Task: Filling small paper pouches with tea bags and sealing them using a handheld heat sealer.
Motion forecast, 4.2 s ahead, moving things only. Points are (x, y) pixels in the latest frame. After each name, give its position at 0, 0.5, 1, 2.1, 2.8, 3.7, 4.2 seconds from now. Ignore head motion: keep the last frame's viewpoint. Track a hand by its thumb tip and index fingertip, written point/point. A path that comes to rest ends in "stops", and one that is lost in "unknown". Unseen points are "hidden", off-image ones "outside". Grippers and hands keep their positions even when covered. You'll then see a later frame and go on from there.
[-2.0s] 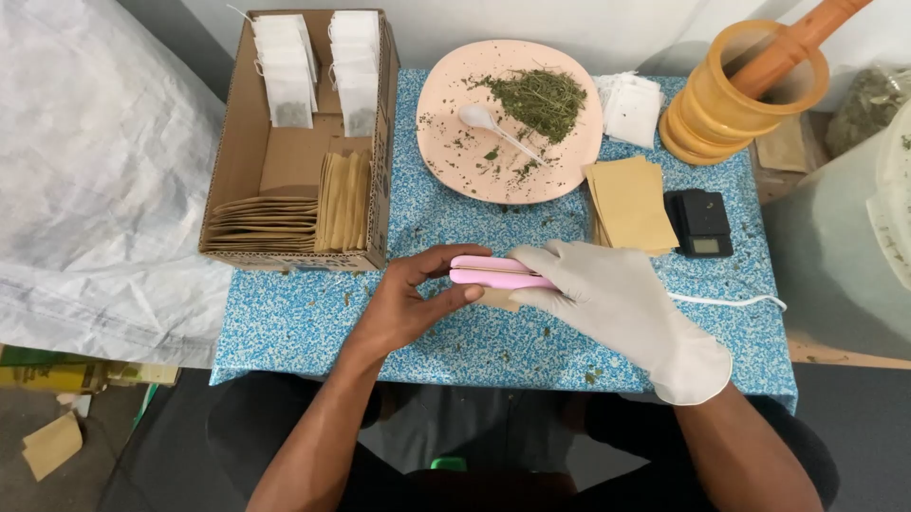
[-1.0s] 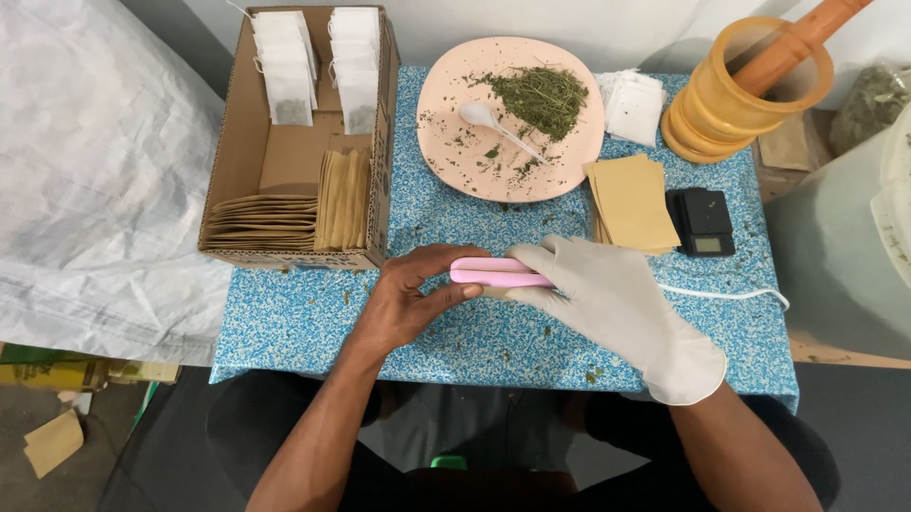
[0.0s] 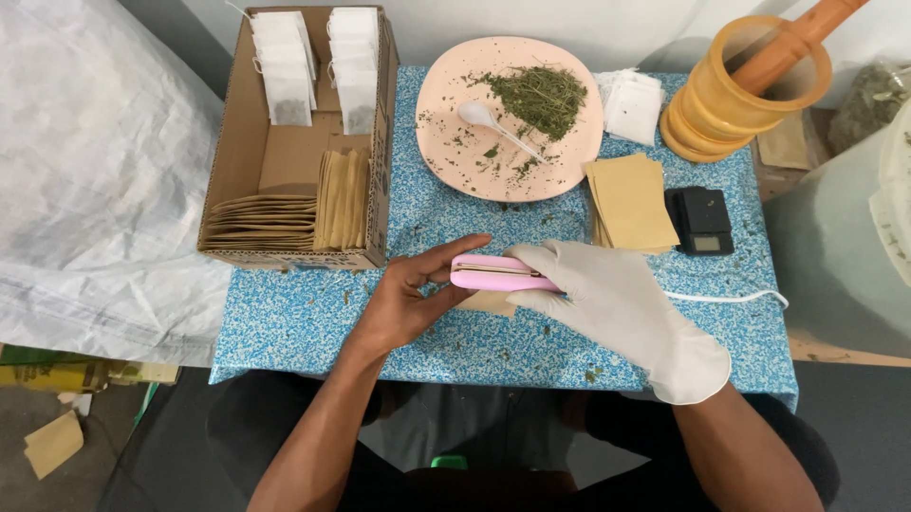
pink handheld heat sealer: (525, 274) (524, 275) (522, 279) (525, 271) (525, 271) (535, 262) (539, 258)
brown paper pouch: (490, 297) (492, 299) (493, 300) (496, 277) (493, 279) (518, 266) (517, 262)
left hand: (474, 286)/(482, 232) (484, 300)/(489, 240) (481, 294)/(491, 255) (485, 293)/(493, 253) (490, 292)/(530, 283) (480, 277)/(507, 271) (487, 291)/(499, 270)
right hand: (509, 295)/(507, 258) (515, 292)/(505, 257) (513, 296)/(503, 262) (512, 287)/(498, 257) (514, 285)/(519, 272) (520, 269)/(521, 256) (526, 265)/(515, 246)

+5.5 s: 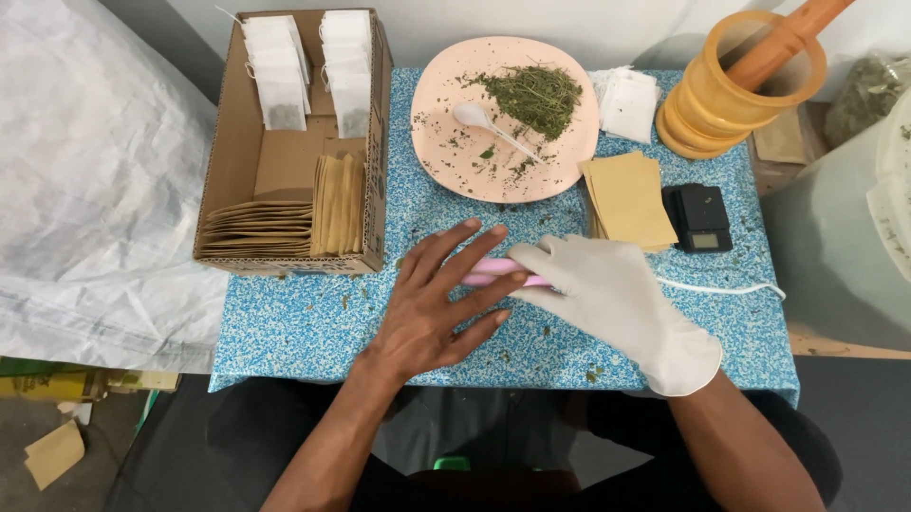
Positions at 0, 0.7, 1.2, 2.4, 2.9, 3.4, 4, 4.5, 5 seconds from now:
pink handheld heat sealer: (530, 272) (530, 266) (537, 265) (536, 266) (538, 263) (543, 263) (528, 271) (532, 267) (546, 257)
brown paper pouch: (501, 276) (507, 271) (508, 265) (513, 264) (512, 259) (513, 258) (494, 268) (507, 263) (518, 254)
left hand: (511, 307)/(528, 282) (491, 294)/(513, 282) (461, 279)/(473, 272) (519, 264)/(516, 249) (495, 250)/(507, 238) (483, 250)/(498, 235) (519, 269)/(507, 255) (484, 254)/(489, 243) (455, 239)/(475, 214)
right hand: (514, 288)/(512, 269) (514, 280)/(512, 259) (526, 271)/(504, 242) (517, 285)/(527, 261) (519, 277)/(522, 257) (523, 276)/(519, 249) (511, 293)/(523, 269) (513, 286)/(517, 258) (531, 275)/(537, 248)

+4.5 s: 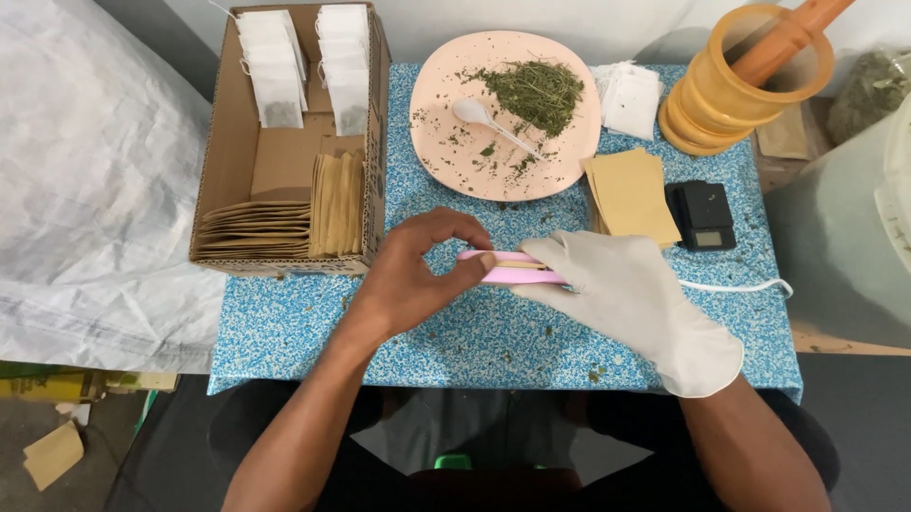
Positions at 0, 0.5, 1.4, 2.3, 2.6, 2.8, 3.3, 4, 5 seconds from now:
pink handheld heat sealer: (535, 269) (550, 258) (542, 268) (547, 248) (545, 249) (544, 250) (592, 202) (588, 216) (554, 251)
brown paper pouch: (510, 265) (521, 255) (509, 266) (493, 280) (490, 283) (489, 283) (485, 250) (456, 219) (455, 216)
left hand: (487, 256)/(492, 245) (457, 241)/(478, 216) (513, 290)/(546, 262) (479, 259)/(498, 273) (477, 260)/(489, 280) (477, 257)/(481, 285) (460, 237)/(426, 274) (427, 210)/(401, 255) (411, 212)/(433, 212)
right hand: (516, 288)/(520, 259) (535, 277)/(541, 249) (531, 282)/(545, 265) (536, 265)/(579, 279) (535, 267)/(568, 278) (538, 271)/(527, 257) (585, 241)/(579, 170) (564, 240)/(588, 210) (527, 270)/(549, 225)

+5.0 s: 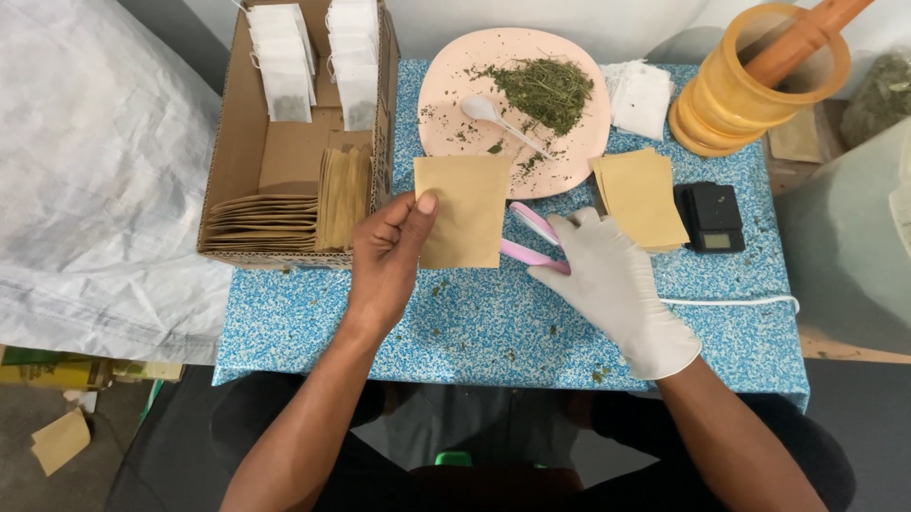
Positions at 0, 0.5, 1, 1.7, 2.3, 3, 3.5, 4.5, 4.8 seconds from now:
brown paper pouch: (461, 212) (463, 213) (465, 214) (469, 199) (480, 204) (522, 217) (520, 239) (505, 268) (454, 218)
left hand: (418, 206)/(439, 207) (417, 208)/(438, 208) (423, 208)/(444, 209) (428, 204)/(458, 187) (442, 217)/(470, 198) (471, 222)/(493, 217) (470, 226)/(481, 214) (488, 253)/(508, 245) (420, 217)/(444, 192)
right hand: (532, 268)/(555, 223) (530, 273)/(547, 224) (534, 270)/(551, 223) (528, 238)/(523, 229) (537, 234)/(530, 225) (593, 208)/(582, 199) (580, 216)/(568, 209) (542, 247)/(525, 246) (578, 229)/(562, 218)

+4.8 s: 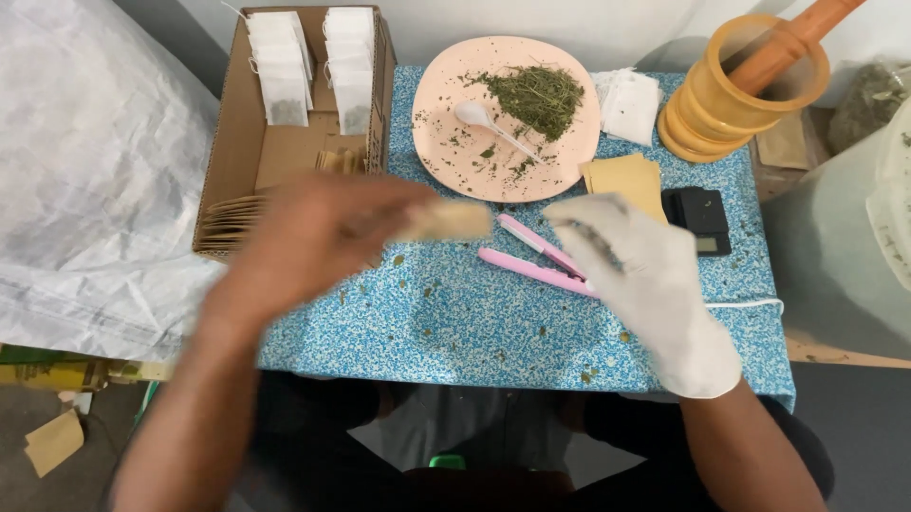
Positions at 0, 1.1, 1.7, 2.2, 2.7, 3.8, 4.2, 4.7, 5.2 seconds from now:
brown paper pouch: (441, 220) (275, 166) (276, 189) (277, 199) (279, 201) hidden hidden hidden hidden
white filled tea bag: (353, 104) (353, 104) (353, 104) (353, 104) (353, 104) (353, 104) (353, 104) (347, 92) (316, 53)
left hand: (408, 219)/(431, 195) (241, 162)/(259, 144) (259, 192)/(274, 172) (267, 176)/(287, 181) (295, 180)/(306, 185) (360, 131)/(327, 136) (353, 127)/(333, 96) (320, 108)/(321, 113) (297, 77)/(292, 79)
right hand: (563, 232)/(547, 221) (562, 224)/(547, 208) (554, 229)/(539, 214) (538, 234)/(534, 222) (523, 280)/(542, 231) (489, 311)/(482, 312) (486, 313)/(479, 308) stops

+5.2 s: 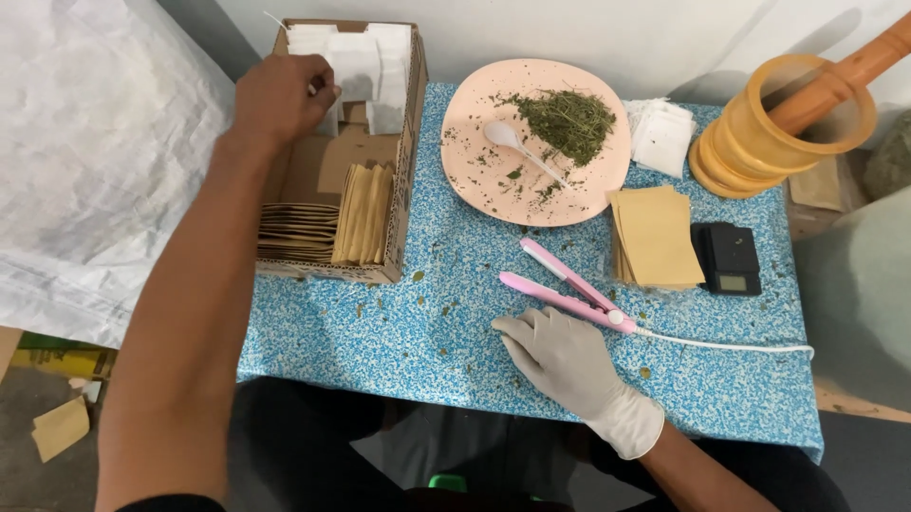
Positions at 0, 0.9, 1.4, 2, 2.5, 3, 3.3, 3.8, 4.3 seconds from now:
pink handheld heat sealer: (568, 292) (568, 292) (568, 292) (568, 292) (568, 292) (559, 288) (605, 270) (604, 290) (581, 297)
white filled tea bag: (354, 68) (542, 254) (548, 260) (514, 273) (482, 269) (483, 270) (482, 268) (507, 284) (523, 302)
left hand: (332, 89)/(327, 90) (494, 275)/(505, 272) (529, 315)/(530, 249) (503, 275)/(501, 217) (478, 269)/(479, 210) (476, 271)/(477, 210) (478, 269)/(471, 207) (494, 288)/(497, 228) (508, 302)/(515, 249)
right hand: (506, 332)/(497, 325) (552, 259)/(558, 239) (567, 243)/(558, 246) (528, 261)/(524, 254) (533, 298)/(565, 260) (541, 302)/(565, 258) (587, 294)/(588, 255) (591, 312)/(566, 256) (574, 318)/(564, 289)

